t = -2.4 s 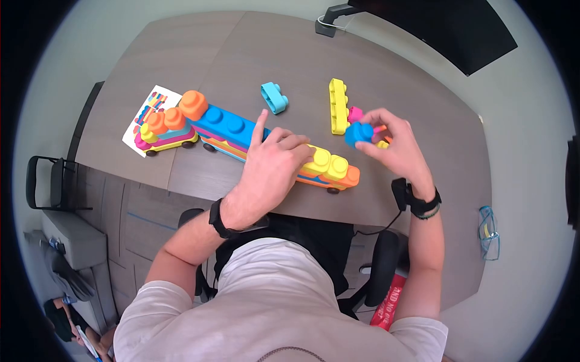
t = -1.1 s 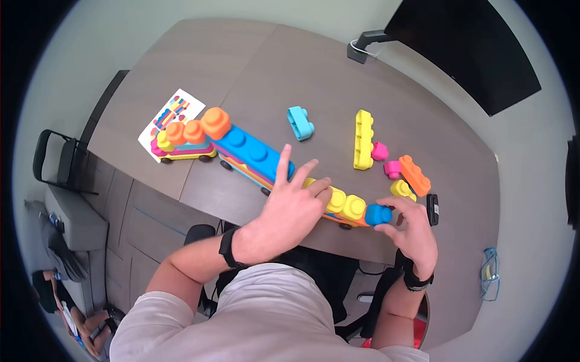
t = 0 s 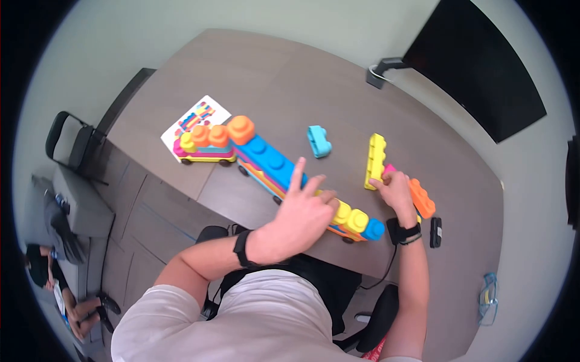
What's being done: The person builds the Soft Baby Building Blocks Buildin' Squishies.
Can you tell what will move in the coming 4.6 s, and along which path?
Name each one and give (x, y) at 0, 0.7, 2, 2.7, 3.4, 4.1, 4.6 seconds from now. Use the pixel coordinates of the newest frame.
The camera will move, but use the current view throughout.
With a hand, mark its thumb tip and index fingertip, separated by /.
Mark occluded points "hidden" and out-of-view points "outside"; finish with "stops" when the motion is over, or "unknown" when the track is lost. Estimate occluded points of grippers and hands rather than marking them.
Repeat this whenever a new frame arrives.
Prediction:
toy block train on wheels: (270, 172) (256, 159) (257, 159) (255, 158) stops
long yellow four-stud block: (374, 161) (377, 206) (342, 213) stops
light blue two-stud block: (319, 141) (319, 141) (319, 141) (328, 143) (356, 205) (354, 206) (353, 211)
left hand: (316, 211)/(329, 200) (330, 215)/(340, 151) (300, 198)/(313, 180) (300, 203)/(313, 185) (304, 202)/(318, 183) stops
right hand: (372, 178)/(385, 185) (404, 238)/(416, 219) (364, 224)/(369, 206) (328, 145)/(338, 140) (361, 221)/(366, 204) (357, 224)/(363, 205) (380, 211)/(393, 188)

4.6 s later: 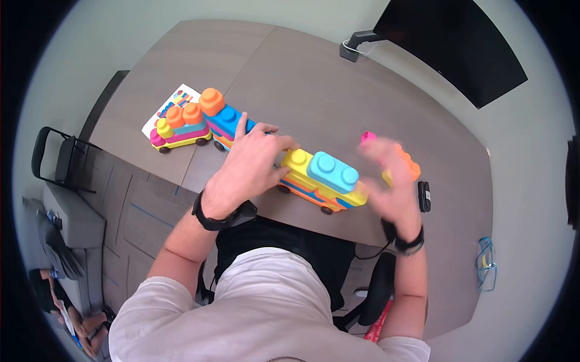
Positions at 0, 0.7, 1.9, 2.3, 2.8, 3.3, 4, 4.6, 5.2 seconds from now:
toy block train on wheels: (228, 129) (228, 127) (230, 134) (292, 122) (347, 110) (357, 106) stops
small blue block: (344, 203) (344, 203) hidden (381, 111) (419, 141) (429, 147) stops
long yellow four-stud block: (323, 182) (323, 182) (315, 136) (358, 101) (405, 120) (418, 130) stops
light blue two-stud block: (333, 172) (333, 172) (331, 115) (373, 91) (419, 115) (430, 122) stops
small pink block: (382, 163) (380, 183) hidden hidden hidden (444, 136) stops
orange three-stud block: (410, 165) (410, 165) (410, 165) (410, 165) (410, 165) (400, 160) (309, 159) (272, 135) (262, 143)
left hand: (282, 167)/(293, 147) (281, 165)/(292, 146) (286, 167)/(287, 132) (259, 132)/(248, 83) (289, 111)/(280, 94) (303, 98)/(291, 71) (304, 167)/(302, 147) (277, 142)/(273, 118) (336, 196)/(339, 176)
right hand: (360, 170)/(371, 145) (381, 187)/(377, 161) (352, 109)/(342, 103) (392, 100)/(385, 92) (429, 137)/(432, 125) (399, 167)/(410, 155) (363, 182)/(375, 164) (393, 172)/(397, 169) (365, 139)/(375, 137)

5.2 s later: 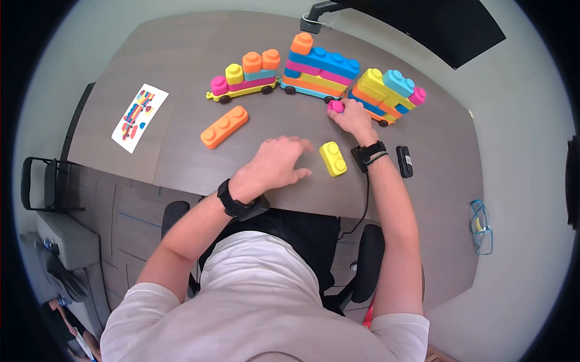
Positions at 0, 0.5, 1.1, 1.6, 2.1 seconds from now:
small pink block: (336, 107) (347, 162) (341, 165) (354, 165) (359, 163)
yellow two-stud block: (333, 158) (332, 162) (333, 162) (348, 162) (353, 154)
left hand: (305, 170)/(306, 150) (319, 172)/(335, 142) (329, 160)/(339, 147) (343, 157)/(351, 143) (249, 128)/(248, 102)
right hand: (332, 109)/(344, 105) (346, 167)/(355, 160) (338, 175)/(342, 151) (356, 171)/(356, 154) (294, 143)/(297, 121)

